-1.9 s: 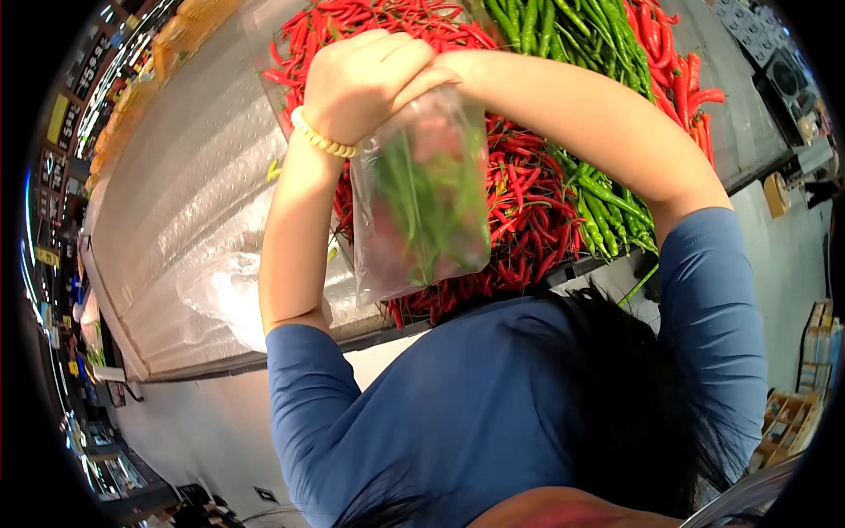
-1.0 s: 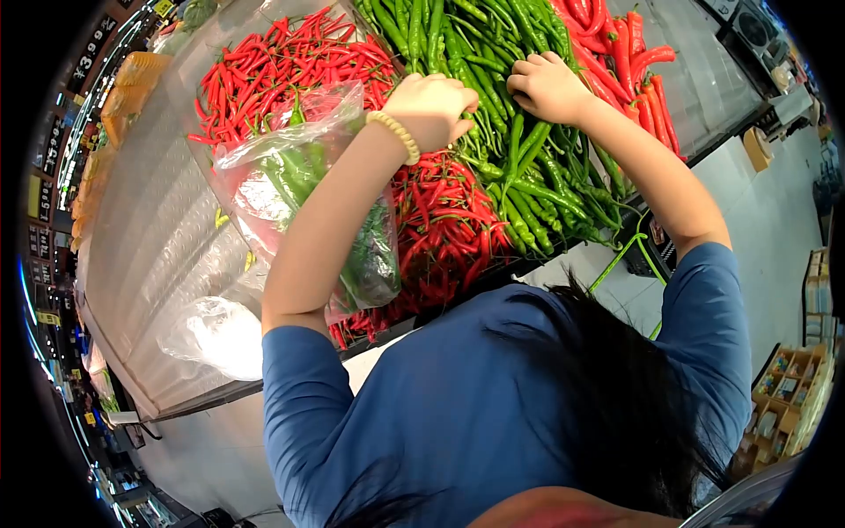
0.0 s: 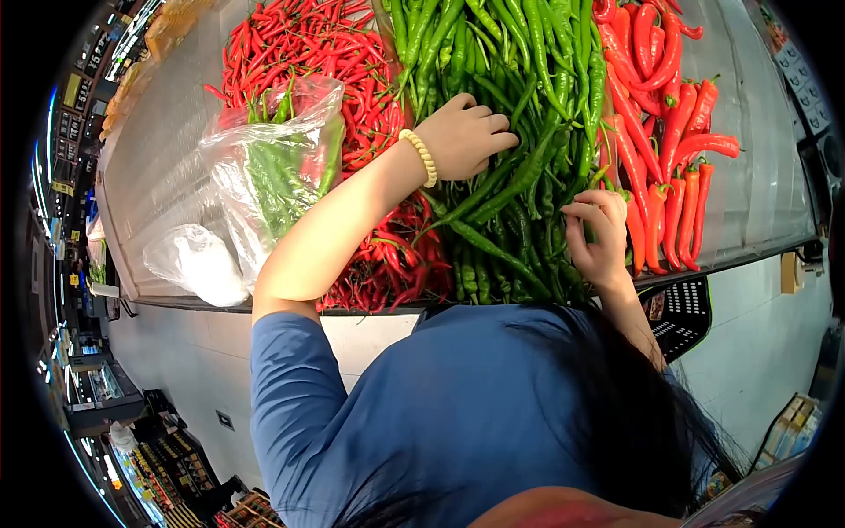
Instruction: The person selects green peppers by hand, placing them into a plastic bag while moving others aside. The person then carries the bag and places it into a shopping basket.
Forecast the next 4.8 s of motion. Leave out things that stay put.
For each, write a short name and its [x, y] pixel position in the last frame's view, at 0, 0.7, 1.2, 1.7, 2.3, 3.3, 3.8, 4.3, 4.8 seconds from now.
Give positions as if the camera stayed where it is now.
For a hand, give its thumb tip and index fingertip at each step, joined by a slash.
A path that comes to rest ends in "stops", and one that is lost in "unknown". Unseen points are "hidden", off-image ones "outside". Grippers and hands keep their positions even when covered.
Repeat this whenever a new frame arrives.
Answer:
extra-long green pepper: hidden hidden hidden hidden [472, 148] [471, 239] [264, 130] [320, 136] [308, 74]
slender green pepper: [499, 255] [499, 255] [499, 255] [487, 254] [513, 267] [523, 280] [487, 268] [497, 285] [497, 285]
left hand: [480, 156]/[508, 140] [488, 144]/[498, 141] [481, 156]/[495, 152] [485, 199]/[492, 188] [462, 208]/[454, 204] [490, 207]/[475, 209] [72, 138]/[106, 182] [141, 164]/[160, 186] [238, 76]/[291, 19]
right hand: [571, 219]/[569, 209] [560, 227]/[556, 219] [523, 241]/[520, 199] [492, 234]/[502, 212] [484, 250]/[481, 227] [496, 262]/[496, 240] [482, 249]/[476, 223] [470, 217]/[459, 161] [474, 146]/[458, 122]

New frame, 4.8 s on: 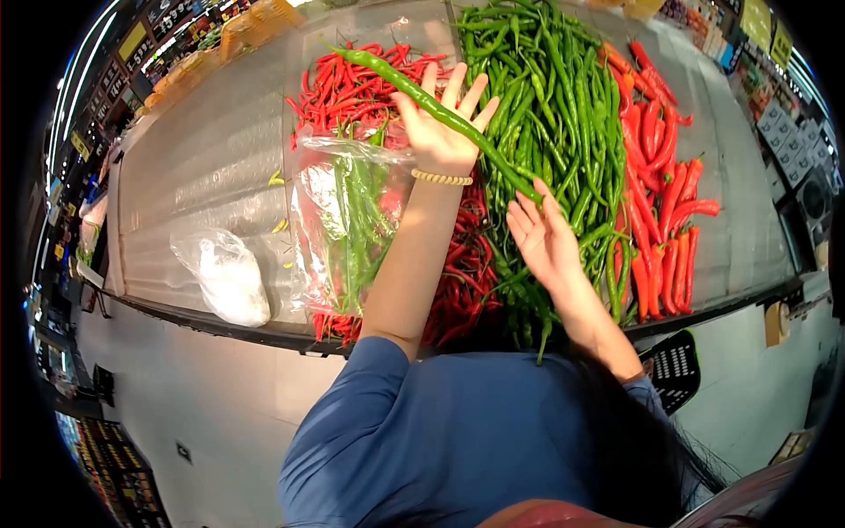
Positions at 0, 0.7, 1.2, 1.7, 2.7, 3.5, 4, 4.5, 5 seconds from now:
extra-long green pepper: [442, 115] [467, 129] [488, 134] [688, 215] [673, 243] [657, 196] [650, 173] [634, 173] [617, 164]
pair of green peppers: hidden hidden hidden [571, 295] [557, 254] [505, 86] hidden hidden hidden
curved green pepper: hidden hidden hidden hidden hidden hidden hidden [563, 73] [552, 141]
left hand: [393, 91]/[432, 66] [460, 63]/[456, 52] [481, 89]/[480, 87] [510, 321]/[527, 281] [567, 273]/[571, 257] [503, 41]/[512, 52] [572, 108]/[551, 87] [576, 101]/[551, 108] [561, 167]/[557, 171]
right hand: [550, 198]/[534, 181] [499, 257]/[496, 243] [513, 248]/[519, 214] [681, 221]/[674, 202] [667, 258]/[650, 249] [647, 251]/[632, 248] [642, 252]/[632, 247] [625, 247]/[616, 241] [609, 223]/[596, 217]

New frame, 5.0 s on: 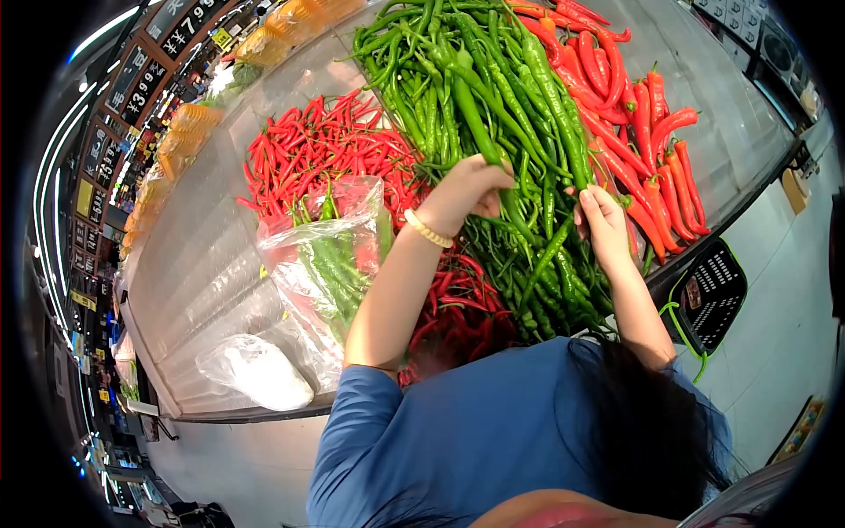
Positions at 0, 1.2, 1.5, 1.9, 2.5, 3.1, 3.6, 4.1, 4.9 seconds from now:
clear plastic bag of green peppers: [323, 264] [323, 264] [323, 264] [323, 264] [323, 264] [323, 264] [332, 319] [315, 317] [316, 313]
extra-long green pepper: [565, 125] [468, 129] [436, 148] [453, 177] [465, 64] [521, 88] [283, 209] [293, 197] [270, 274]
curved green pepper: [483, 139] [375, 156] [404, 137] [424, 165] [418, 115] hidden hidden hidden hidden
left hand: [503, 162]/[503, 166] [405, 168]/[376, 135] [417, 138]/[426, 120] [431, 145]/[450, 141] [446, 141]/[453, 122] [328, 195]/[303, 170] [307, 289]/[299, 283] [283, 272]/[261, 270] [276, 252]/[268, 250]
right hand: [582, 192]/[566, 191] [467, 137]/[452, 132] [441, 154]/[420, 152] [444, 160]/[430, 165] [468, 164]/[456, 144] [495, 122]/[504, 147] [246, 142]/[263, 149] [260, 146]/[263, 156] [269, 270]/[278, 277]

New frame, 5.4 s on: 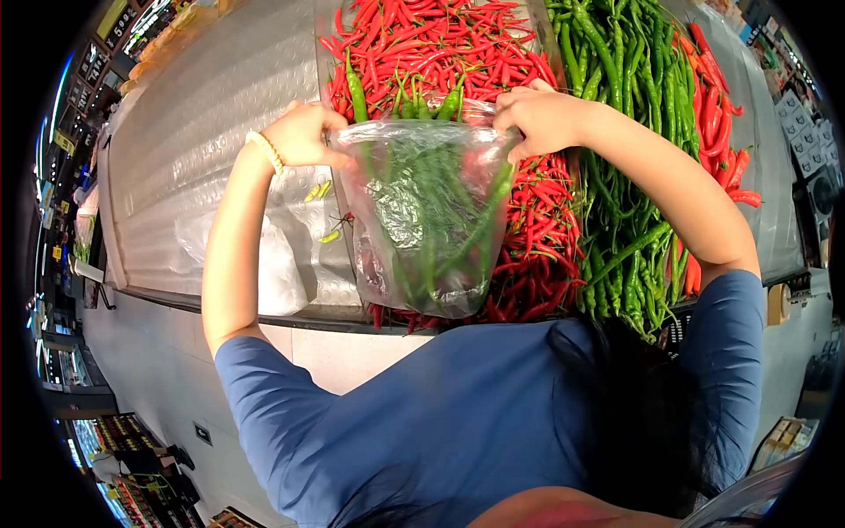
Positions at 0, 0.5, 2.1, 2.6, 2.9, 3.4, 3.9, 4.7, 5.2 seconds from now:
clear plastic bag of green peppers: [425, 214] [428, 140] hidden [522, 112] stops
extra-long green pepper: [363, 125] [382, 49] hidden hidden hidden hidden hidden hidden hidden
left hand: [341, 164]/[342, 139] [267, 75]/[250, 75] unknown
right hand: [518, 162]/[504, 135] [583, 65]/[587, 44] unknown

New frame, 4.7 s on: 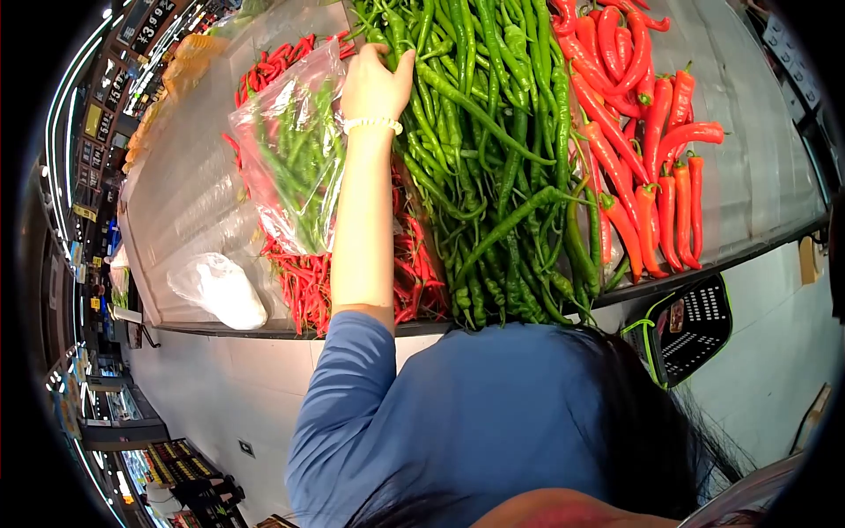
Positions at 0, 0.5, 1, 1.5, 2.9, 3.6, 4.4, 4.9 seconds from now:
clear plastic bag of green peppers: [293, 152] [293, 152] [293, 152] [293, 152] [293, 152] [293, 152] [314, 159] [227, 173]
thick light-green pepper: hidden [515, 145] [518, 138] [489, 125] [430, 84] [291, 181] [272, 14] [281, 77]
left hand: [410, 53]/[380, 54] [489, 166]/[480, 158] [525, 172]/[488, 155] [494, 152]/[479, 162] [407, 47]/[452, 37] [281, 191]/[294, 163] [242, 118]/[241, 102] [214, 96]/[214, 93]
right hand: [593, 311]/[595, 312] [579, 284]/[581, 284] [584, 305]/[586, 304] [585, 326]/[588, 326] [542, 286]/[547, 272] [491, 72]/[509, 29] outside [225, 40]/[244, 38]

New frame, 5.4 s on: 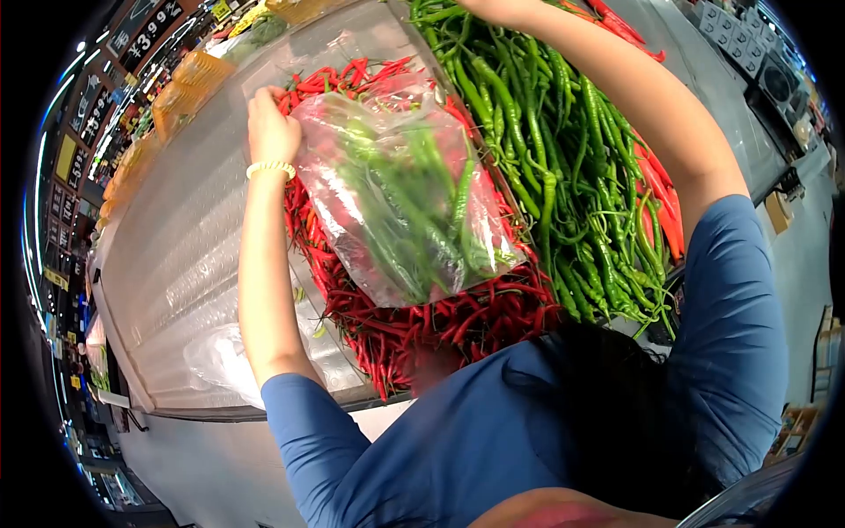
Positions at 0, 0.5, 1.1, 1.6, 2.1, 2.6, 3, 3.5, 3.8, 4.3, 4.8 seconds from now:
clear plastic bag of green peppers: [403, 195] [382, 191] stops
thick tapered green pepper: hidden outside outside [461, 32] [507, 103] [518, 131] [467, 144] [403, 182] [434, 168] [528, 157] [428, 202]
wrinkled hooked green pepper: hidden hidden hidden hidden hidden hidden [549, 31] outside [596, 99] [582, 187] hidden
left hand: [280, 111]/[278, 93] [508, 9]/[479, 9] outside [361, 42]/[343, 40] [371, 144]/[357, 146] [528, 170]/[550, 156] [485, 174]/[504, 206] [448, 215]/[450, 238] [460, 191]/[489, 174] [570, 171]/[567, 158] [474, 195]/[471, 187]
right hand: [452, 0]/outside [521, 58]/[520, 30] [542, 7]/outside [548, 40]/[551, 26] [622, 86]/[592, 62] outside [530, 8]/[541, 25] outside [591, 87]/[558, 82] [594, 161]/[555, 118] [575, 101]/[569, 72]

